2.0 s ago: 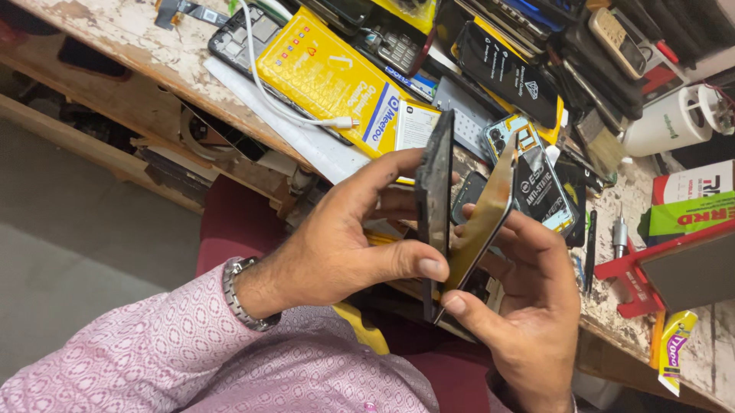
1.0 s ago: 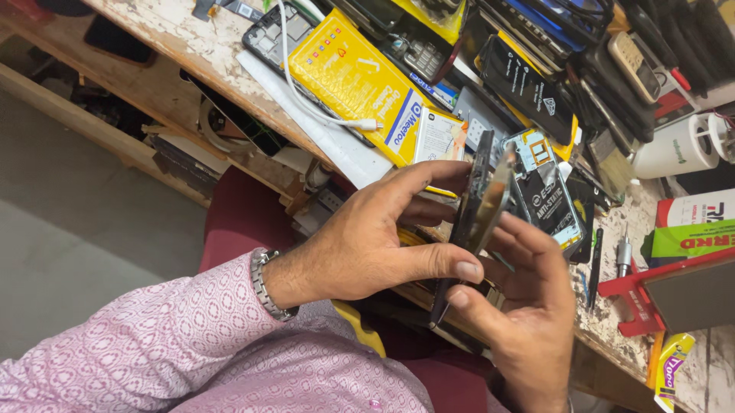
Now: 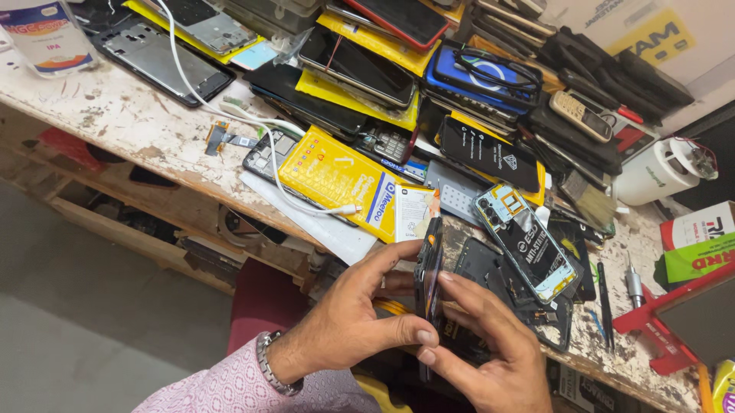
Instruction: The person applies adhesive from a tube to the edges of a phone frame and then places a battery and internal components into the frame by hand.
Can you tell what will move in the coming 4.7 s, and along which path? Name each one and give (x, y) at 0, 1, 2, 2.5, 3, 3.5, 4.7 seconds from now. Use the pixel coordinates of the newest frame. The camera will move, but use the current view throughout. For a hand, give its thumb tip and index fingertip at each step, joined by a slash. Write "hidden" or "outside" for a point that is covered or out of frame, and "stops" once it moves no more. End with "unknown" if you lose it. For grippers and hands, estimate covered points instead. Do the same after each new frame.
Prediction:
black phone frame with circuit board: (427, 287) (448, 289) (416, 274) (418, 275) (416, 276) (417, 274) (418, 302)
left hand: (430, 337)/(426, 243) (414, 268)/(435, 261) (387, 234)/(443, 236) (394, 236)/(437, 236) (393, 236)/(438, 239) (397, 235)/(442, 241) (369, 278)/(437, 252)
right hand: (426, 351)/(445, 280) (488, 301)/(460, 282) (434, 368)/(444, 351) (437, 367)/(449, 349) (438, 364)/(447, 347) (434, 366)/(438, 349) (419, 302)/(439, 279)

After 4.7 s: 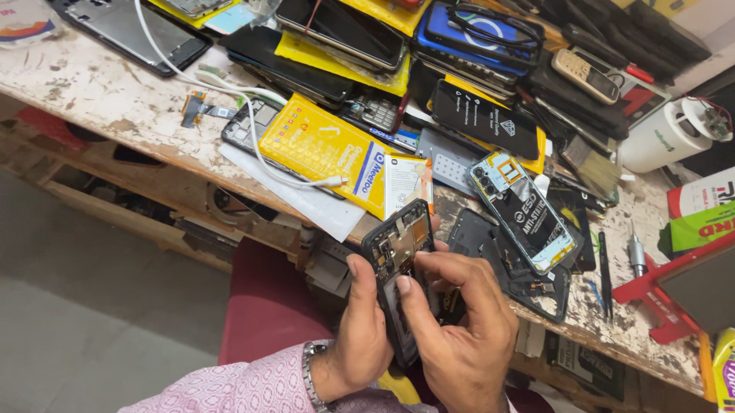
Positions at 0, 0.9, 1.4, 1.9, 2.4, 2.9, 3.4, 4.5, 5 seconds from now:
black phone frame with circuit board: (402, 281) (394, 282) (393, 286) (395, 286) (391, 286) (390, 288) (387, 278) (399, 325) (402, 327)
left hand: (348, 257)/(423, 227) (350, 266)/(421, 248) (346, 269)/(421, 242) (346, 267)/(423, 247) (344, 267)/(421, 247) (345, 268)/(419, 244) (351, 269)/(417, 241) (357, 283)/(433, 294) (372, 292)/(438, 297)
right hand: (404, 280)/(424, 256) (399, 284)/(418, 261) (405, 285)/(415, 263) (401, 288)/(412, 263) (398, 291)/(406, 267) (398, 291)/(403, 269) (393, 296)/(392, 272) (413, 326)/(418, 268) (417, 321)/(432, 276)

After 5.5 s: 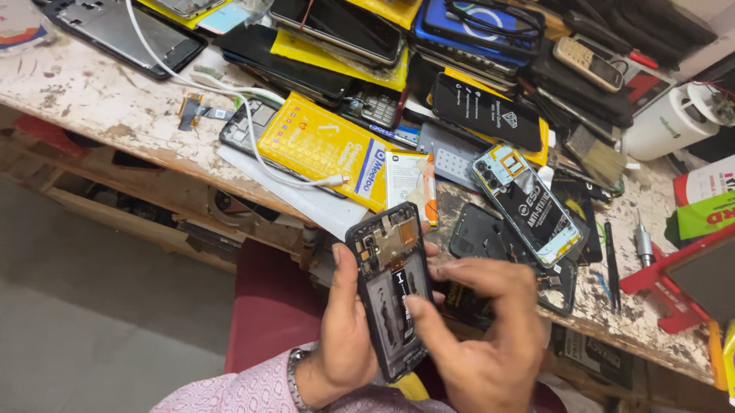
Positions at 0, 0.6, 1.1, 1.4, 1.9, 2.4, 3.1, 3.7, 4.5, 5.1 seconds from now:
black phone frame with circuit board: (393, 291) (396, 298) (400, 313) (405, 323) (410, 326) (410, 333) (399, 303) (413, 283) (385, 275) (343, 278)
light blue phone housing: (527, 205) (527, 205) (527, 205) (527, 205) (527, 205) (527, 205) (527, 205) (527, 205) (505, 192) (526, 187)
black anti-static screen protector: (534, 212) (534, 212) (534, 212) (534, 212) (534, 212) (534, 212) (534, 212) (534, 212) (512, 205) (529, 197)
left hand: (336, 247)/(424, 238) (351, 265)/(425, 244) (368, 239)/(443, 259) (384, 239)/(462, 270) (389, 243)/(465, 272) (393, 258)/(462, 288) (350, 231)/(432, 250) (374, 225)/(400, 213) (357, 257)/(371, 234) (308, 268)/(325, 241)
right hand: (413, 296)/(450, 266) (411, 284)/(423, 273) (445, 302)/(446, 277) (440, 350)/(436, 292) (448, 331)/(437, 293) (441, 332)/(431, 300) (460, 337)/(486, 302) (445, 353)/(441, 312) (488, 219)/(516, 177) (521, 211)/(527, 164)

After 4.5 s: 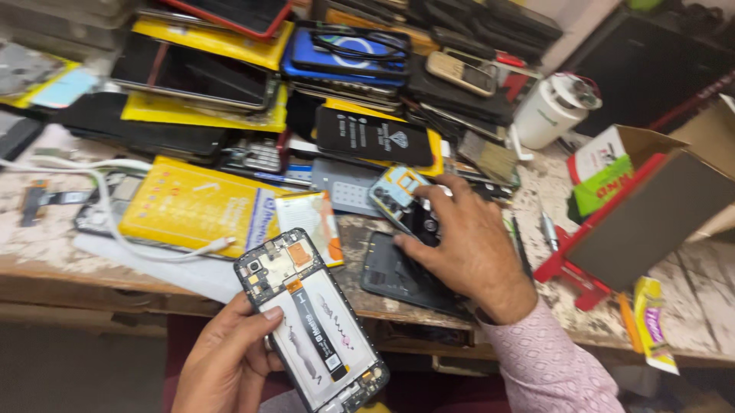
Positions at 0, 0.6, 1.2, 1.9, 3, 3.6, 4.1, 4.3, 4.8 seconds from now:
black phone frame with circuit board: (310, 324) (268, 335) (288, 343) (321, 337) (321, 341) (304, 322) (196, 338) (201, 343) (207, 348)
white and yellow phone battery: (309, 223) (309, 223) (309, 223) (309, 223) (309, 223) (309, 223) (309, 223) (309, 223) (297, 233)
light blue phone housing: (419, 209) (440, 199) (453, 191) stops
black anti-static screen protector: (426, 223) (442, 210) (452, 216) (453, 230) stops
left hand: (273, 314)/(290, 281) (223, 337)/(244, 298) (243, 344)/(264, 301) (286, 330)/(302, 302) (288, 334)/(304, 309) (273, 325)/(284, 295) (141, 341)/(162, 305) (151, 344)/(171, 309) (167, 348)/(186, 307)
right hand: (405, 241)/(425, 192) (434, 228)/(431, 178) (456, 228)/(455, 189) (430, 286)/(440, 245) (448, 255)/(449, 236) (625, 286)/(630, 271) (544, 280)/(556, 265) (401, 273)/(407, 247) (280, 244)/(314, 190)

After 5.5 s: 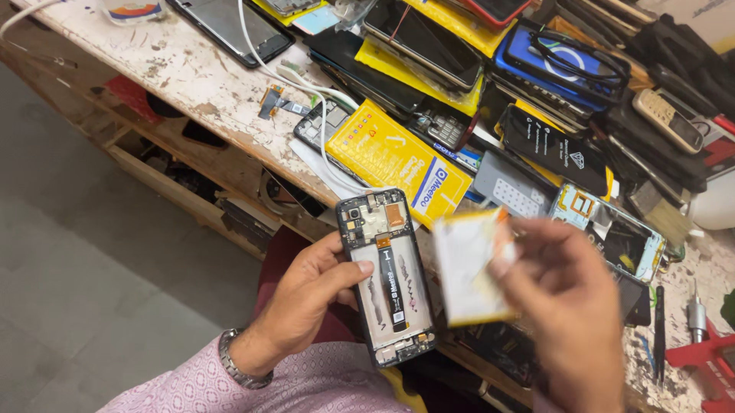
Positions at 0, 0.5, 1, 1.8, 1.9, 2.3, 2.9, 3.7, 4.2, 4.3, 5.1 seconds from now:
black phone frame with circuit board: (386, 278) (416, 297) (414, 300) (417, 298) (417, 297) (413, 295) (413, 302) (409, 304) (421, 319) (423, 324) (438, 329)
white and yellow phone battery: (474, 267) (422, 314) (417, 317) (418, 315) (416, 313) (413, 313) (416, 319) (408, 322) (414, 338) (417, 342) (428, 349)
left hand: (365, 266)/(382, 245) (405, 303)/(418, 263) (400, 300)/(415, 267) (401, 295)/(413, 266) (401, 295)/(413, 266) (403, 295)/(414, 262) (406, 299)/(415, 265) (410, 317)/(406, 256) (421, 331)/(421, 273) (423, 337)/(428, 276) (430, 344)/(436, 282)
right hand: (498, 268)/(517, 229) (440, 317)/(457, 280) (472, 327)/(478, 304) (483, 352)/(471, 325) (483, 355)/(469, 328) (479, 360)/(468, 331) (459, 364)/(463, 330) (443, 377)/(452, 337) (465, 337)/(467, 305) (473, 327)/(474, 298) (478, 322)/(486, 305)

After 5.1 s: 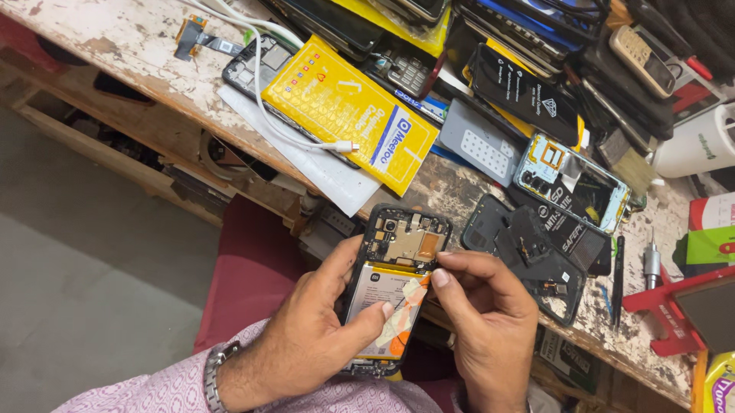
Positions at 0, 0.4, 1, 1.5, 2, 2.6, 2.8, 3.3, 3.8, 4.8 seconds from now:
white and yellow phone battery: (388, 310) (391, 309) (394, 311) (392, 310) (396, 310) (393, 309) (391, 308) (397, 307) (401, 308) (406, 310)
left hand: (387, 308)/(393, 240) (388, 312)/(396, 243) (390, 315)/(398, 243) (389, 312)/(398, 243) (392, 314)/(398, 243) (389, 312)/(397, 244) (390, 310)/(397, 245) (395, 309)/(404, 243) (402, 307)/(410, 243) (403, 310)/(408, 251)
right hand: (439, 278)/(447, 260) (445, 276)/(464, 254) (443, 278)/(459, 244) (443, 280)/(452, 264) (447, 279)/(466, 256) (444, 281)/(456, 263) (441, 282)/(450, 266) (452, 279)/(465, 261) (470, 275)/(468, 257) (452, 285)/(462, 265)

